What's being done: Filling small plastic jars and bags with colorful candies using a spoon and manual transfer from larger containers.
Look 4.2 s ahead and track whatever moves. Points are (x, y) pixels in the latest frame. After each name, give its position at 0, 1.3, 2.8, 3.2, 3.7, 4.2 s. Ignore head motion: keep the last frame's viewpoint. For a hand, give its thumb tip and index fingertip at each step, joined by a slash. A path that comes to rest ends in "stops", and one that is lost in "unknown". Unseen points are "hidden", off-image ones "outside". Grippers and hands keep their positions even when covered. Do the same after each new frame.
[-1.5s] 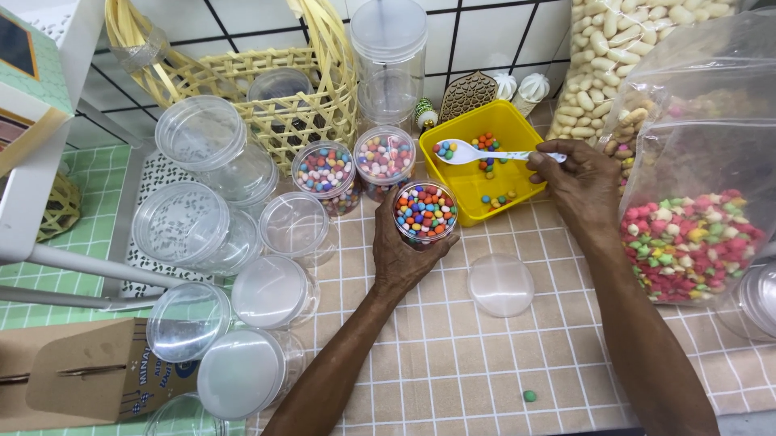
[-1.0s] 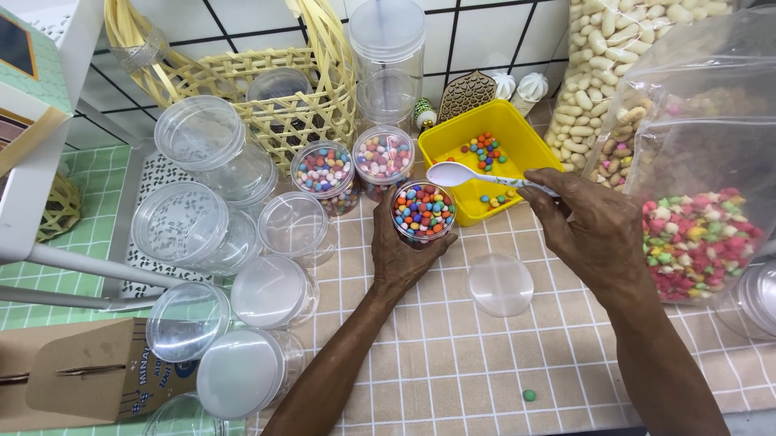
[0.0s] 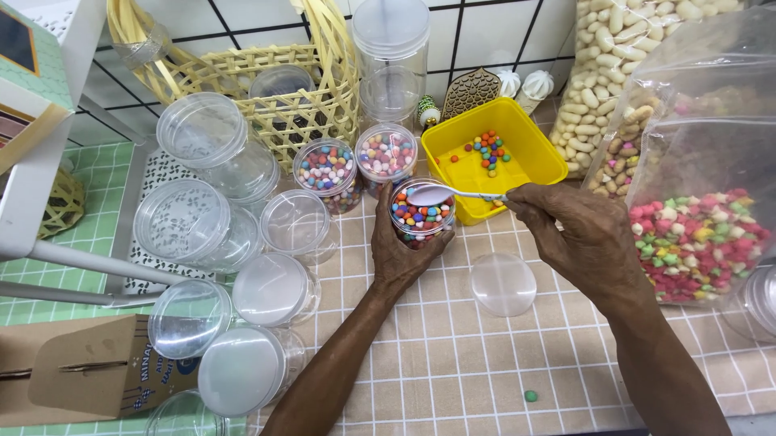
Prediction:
white plastic spoon: (466, 195) (525, 151) (473, 184) (459, 209) (489, 164) (510, 172)
right hand: (514, 205)/(517, 195) (544, 161)/(558, 149) (516, 196)/(525, 181) (508, 217)/(510, 206) (531, 183)/(542, 165) (535, 156)/(547, 157)

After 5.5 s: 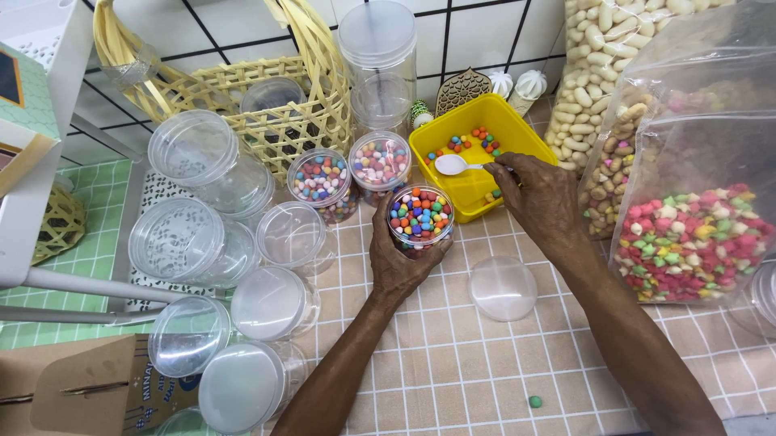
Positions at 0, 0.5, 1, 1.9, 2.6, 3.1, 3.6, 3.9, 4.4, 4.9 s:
white plastic spoon: (472, 167) (458, 169) (468, 167) (460, 163) (501, 176) (486, 193) (498, 174) (487, 180) (488, 170) (518, 137)
right hand: (493, 162)/(496, 160) (476, 178)/(476, 172) (498, 170)/(500, 162) (495, 173)/(484, 173) (540, 174)/(532, 173) (531, 185)/(522, 181) (546, 172)/(538, 170) (540, 177)/(534, 172) (537, 181)/(534, 176) (545, 161)/(532, 153)

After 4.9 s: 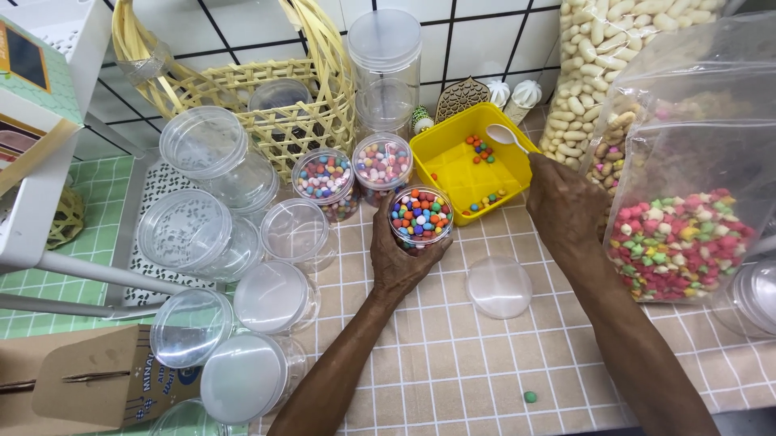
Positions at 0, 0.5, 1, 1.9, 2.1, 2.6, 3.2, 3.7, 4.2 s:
white plastic spoon: (514, 142) (506, 150) (504, 143) (493, 196) (494, 187) (492, 166) (513, 152) (517, 159) (519, 167)
right hand: (539, 164)/(528, 157) (533, 169)/(520, 168) (527, 159)/(521, 152) (540, 187)/(531, 183) (545, 179)/(534, 177) (541, 187)/(533, 179) (546, 172)/(536, 152) (552, 180)/(541, 169) (555, 177)/(545, 167)

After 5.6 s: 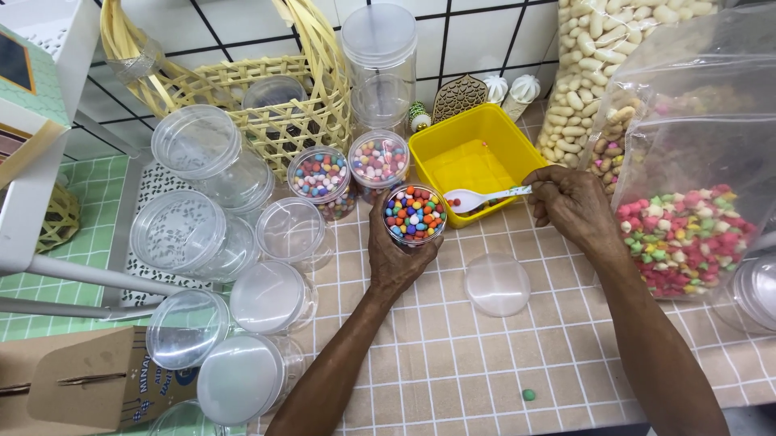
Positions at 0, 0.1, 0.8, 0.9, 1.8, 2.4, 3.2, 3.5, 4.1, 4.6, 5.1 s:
white plastic spoon: (489, 196) (489, 194) (458, 193) (456, 185) (497, 204) (450, 164) (525, 176) (509, 185) (480, 182) (483, 199) (464, 166)
right hand: (539, 188)/(526, 184) (542, 188)/(528, 183) (514, 204)/(502, 192) (505, 210)/(493, 204) (560, 212)/(536, 198) (491, 170)/(475, 162) (556, 177)/(542, 165) (547, 154)/(534, 157) (519, 177)/(513, 170) (522, 179)/(520, 191) (502, 156)/(499, 159)

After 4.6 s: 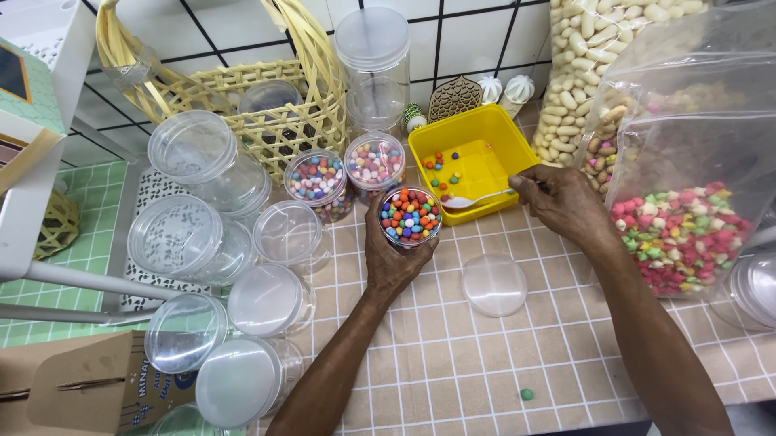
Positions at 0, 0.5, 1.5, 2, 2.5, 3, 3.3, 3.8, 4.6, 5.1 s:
white plastic spoon: (478, 199) (459, 166) (460, 163) (442, 200) (450, 185) (442, 204) (488, 156) (484, 183) (499, 136) (478, 145)
right hand: (516, 178)/(514, 190) (496, 155)/(493, 158) (508, 162)/(502, 150) (488, 208)/(488, 195) (490, 192)/(491, 183) (494, 200)/(486, 197) (514, 164)/(512, 158) (511, 163)/(516, 165) (524, 135)/(525, 135) (510, 143)/(503, 137)

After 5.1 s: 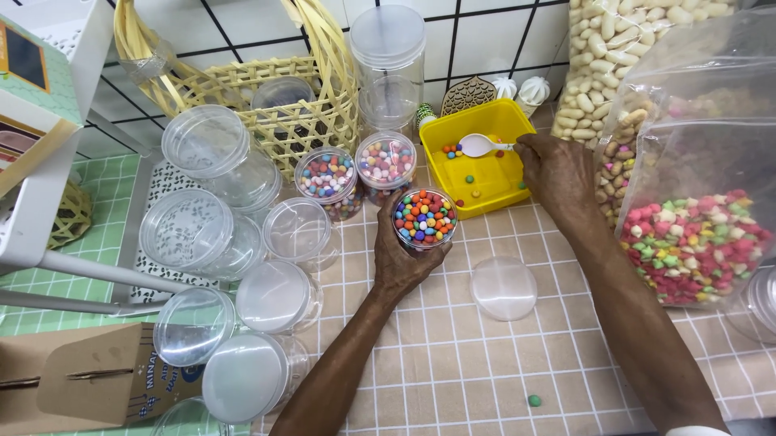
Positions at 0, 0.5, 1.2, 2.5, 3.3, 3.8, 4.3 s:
white plastic spoon: (491, 147) (457, 165) (462, 174) (493, 184) (517, 164) (507, 183) (486, 188)
right hand: (523, 146)/(516, 139) (490, 183)/(480, 179) (497, 182)/(490, 176) (539, 194)/(532, 187) (559, 187)/(553, 166) (552, 182)/(545, 179) (526, 186)/(514, 183)

